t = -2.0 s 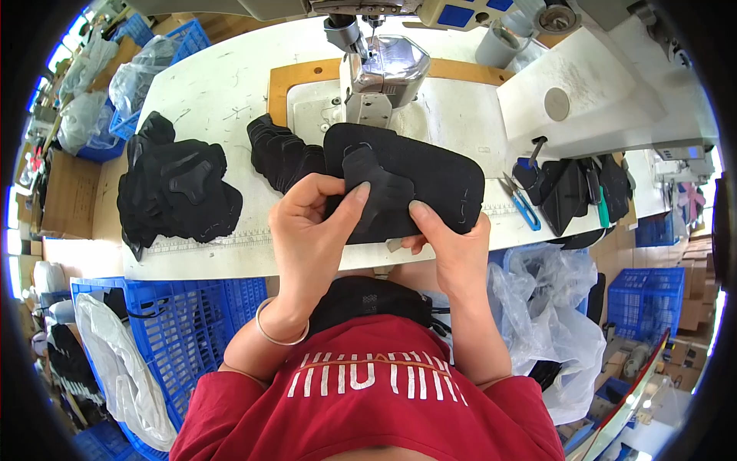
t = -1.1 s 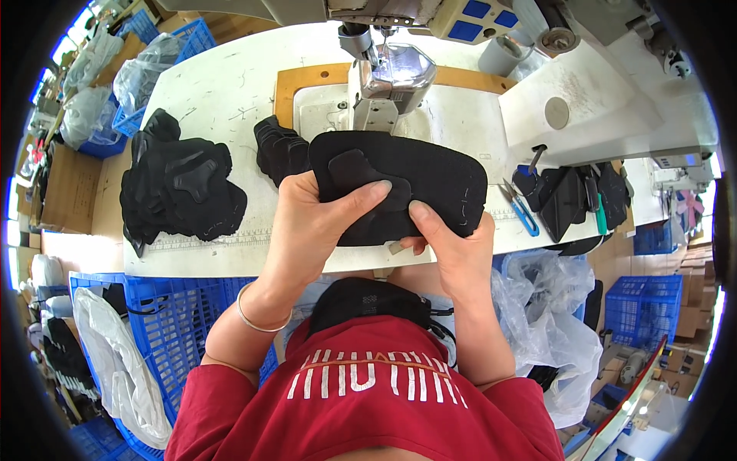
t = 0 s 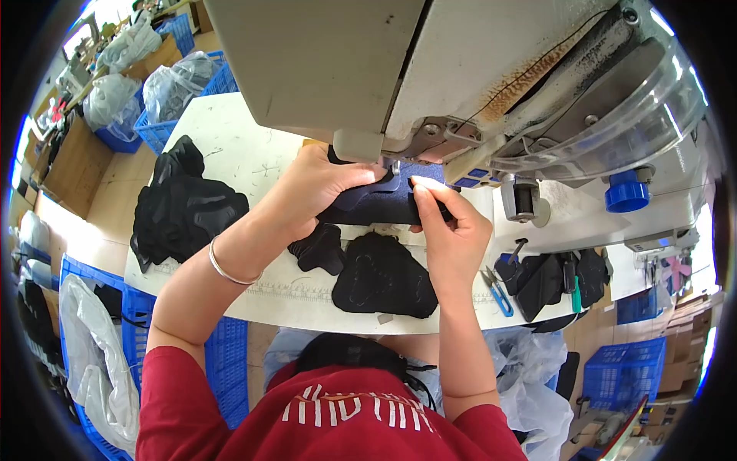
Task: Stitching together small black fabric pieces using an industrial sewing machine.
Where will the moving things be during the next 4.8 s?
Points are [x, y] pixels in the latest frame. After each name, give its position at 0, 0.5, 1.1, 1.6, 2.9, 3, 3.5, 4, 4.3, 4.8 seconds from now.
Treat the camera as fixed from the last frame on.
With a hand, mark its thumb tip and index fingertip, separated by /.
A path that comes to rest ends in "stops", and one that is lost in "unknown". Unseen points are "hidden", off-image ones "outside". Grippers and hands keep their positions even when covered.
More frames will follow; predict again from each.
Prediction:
small black molded patch: [371, 182] [373, 182] [364, 188] [361, 195] [381, 201] [380, 202] [387, 201] [378, 197] stops
left hand: [375, 172]/[376, 164] [375, 173]/[377, 159] [375, 169]/[380, 164] [374, 168]/[377, 164] [380, 181]/[381, 179] [380, 181]/[383, 183] [362, 193]/[371, 205] [385, 202]/[383, 214] [379, 204]/[379, 201] [383, 197]/[384, 210]
right hand: [420, 193]/[417, 183] [419, 191]/[416, 181] [440, 200]/[472, 182] [389, 209]/[388, 225] [421, 205]/[412, 221] [427, 211]/[416, 226] [421, 217]/[411, 229] [415, 216]/[407, 229] [414, 217]/[404, 230] [418, 211]/[409, 226]

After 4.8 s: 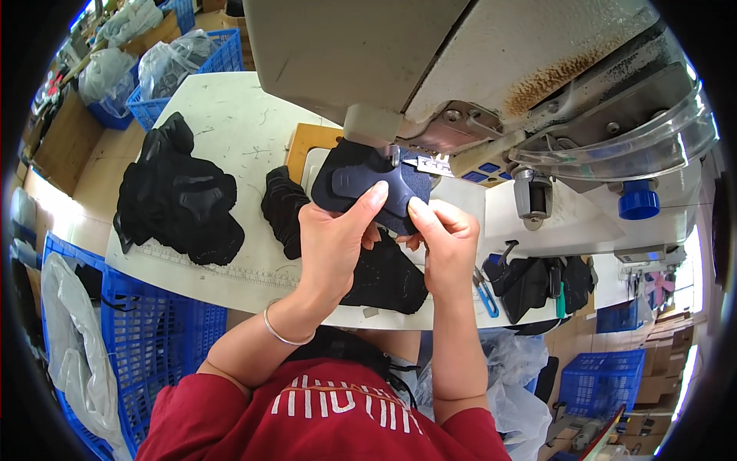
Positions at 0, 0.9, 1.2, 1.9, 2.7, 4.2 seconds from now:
large black fabric panel: [372, 184] [380, 171] [389, 175] [381, 166] [346, 154] [343, 164]
small black molded patch: [378, 184] [380, 175] [384, 172] [380, 162] [349, 151] [358, 164]
left hand: [379, 186]/[379, 200] [377, 168]/[368, 189] [376, 158]/[374, 166] [374, 149]/[371, 154] [372, 165]/[376, 163] [344, 169]/[350, 180]
right hand: [413, 204]/[403, 219] [394, 187]/[380, 210] [382, 194]/[365, 207] [403, 287]/[395, 284] [392, 248]/[404, 220] [402, 208]/[401, 175]

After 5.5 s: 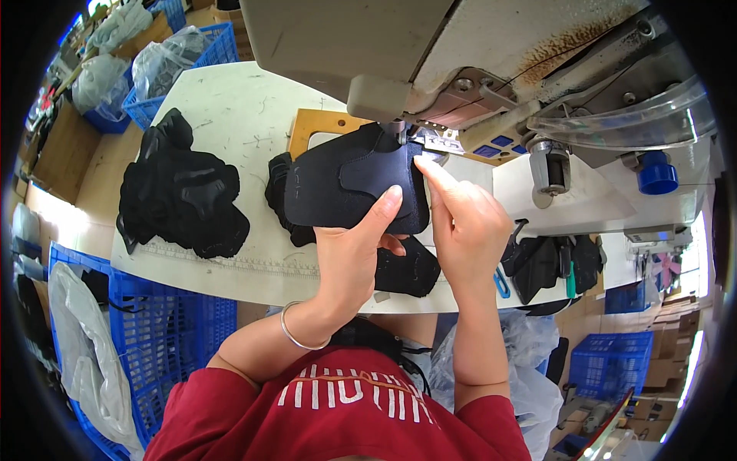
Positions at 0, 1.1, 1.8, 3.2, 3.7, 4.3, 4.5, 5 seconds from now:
large black fabric panel: [346, 184] [351, 174] [348, 138] [351, 149] [350, 171] [356, 177] [354, 181] [362, 191]
small black molded patch: [378, 176] [380, 167] [367, 138] [366, 136] [361, 141] [358, 145] [356, 149] [364, 163]
left hand: [393, 193]/[387, 178] [389, 185]/[389, 192] [381, 146]/[386, 150] [326, 100]/[327, 100] [351, 144]/[353, 144] [359, 157]/[361, 151] [360, 162]/[361, 155] [371, 179]/[373, 167]
right hand: [433, 190]/[424, 162] [412, 199]/[406, 214] [399, 175]/[393, 190] [392, 216]/[399, 199] [401, 188]/[401, 157] [411, 186]/[410, 157] [400, 192]/[402, 167] [409, 193]/[408, 170]

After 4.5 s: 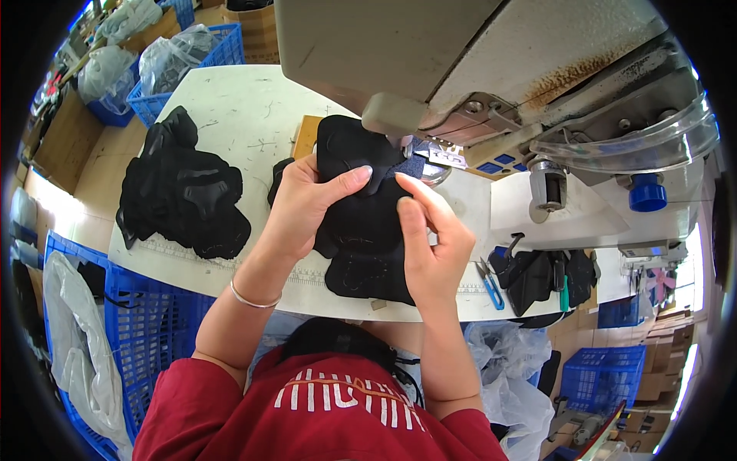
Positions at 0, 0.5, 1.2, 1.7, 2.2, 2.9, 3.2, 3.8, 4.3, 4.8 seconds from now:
large black fabric panel: [359, 190] [366, 200] [406, 199] [403, 194] [403, 192] [397, 196] [395, 189] [392, 180] [392, 174] [389, 170]
small black molded patch: [363, 159] [369, 173] [388, 185] [387, 181] [387, 178] [380, 165] [376, 150] [373, 135] [364, 136] [376, 145]
left hand: [366, 171]/[367, 165] [377, 189]/[378, 177] [411, 203]/[409, 192] [412, 197]/[410, 189] [413, 190]/[412, 183] [399, 174]/[398, 173] [392, 167]/[388, 160] [385, 152]/[389, 146] [393, 155]/[389, 149] [368, 141]/[366, 148]
right hand: [404, 203]/[407, 179] [412, 205]/[412, 182] [467, 170]/[455, 180] [465, 171]/[457, 178] [453, 181]/[457, 186] [435, 197]/[444, 186] [423, 198]/[430, 187] [414, 188]/[416, 171] [433, 182]/[428, 167] [430, 187]/[433, 167]

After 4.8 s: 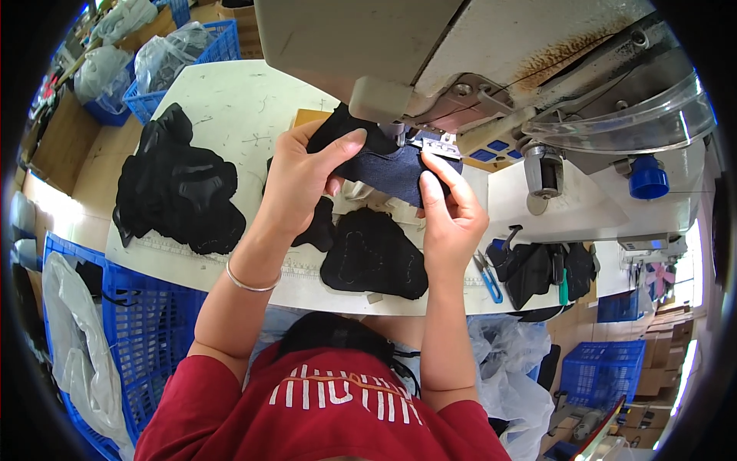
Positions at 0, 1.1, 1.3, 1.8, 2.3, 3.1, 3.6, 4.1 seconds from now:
large black fabric panel: [382, 161] [391, 152] [393, 152] [210, 179] [201, 192] stops
small black molded patch: [368, 136] [365, 137] [366, 136] [194, 176] [194, 191] stops
large black fabric panel: [372, 256] [372, 256] [372, 256] [371, 253] [386, 250] [404, 247] stops
small black molded patch: [318, 227] [318, 227] [318, 227] [318, 227] [316, 221] [366, 250] stops
left hand: [360, 132]/[358, 139] [367, 151]/[368, 167] [365, 148]/[370, 155] [196, 165]/[186, 150] [307, 222]/[299, 214] [361, 240]/[354, 242] stops
right hand: [424, 177]/[427, 157] [423, 202]/[439, 175] [421, 228]/[436, 200] [408, 267]/[422, 243] [437, 254]/[446, 256] [394, 267]/[392, 262] [395, 264]/[394, 263] [393, 260]/[389, 259]

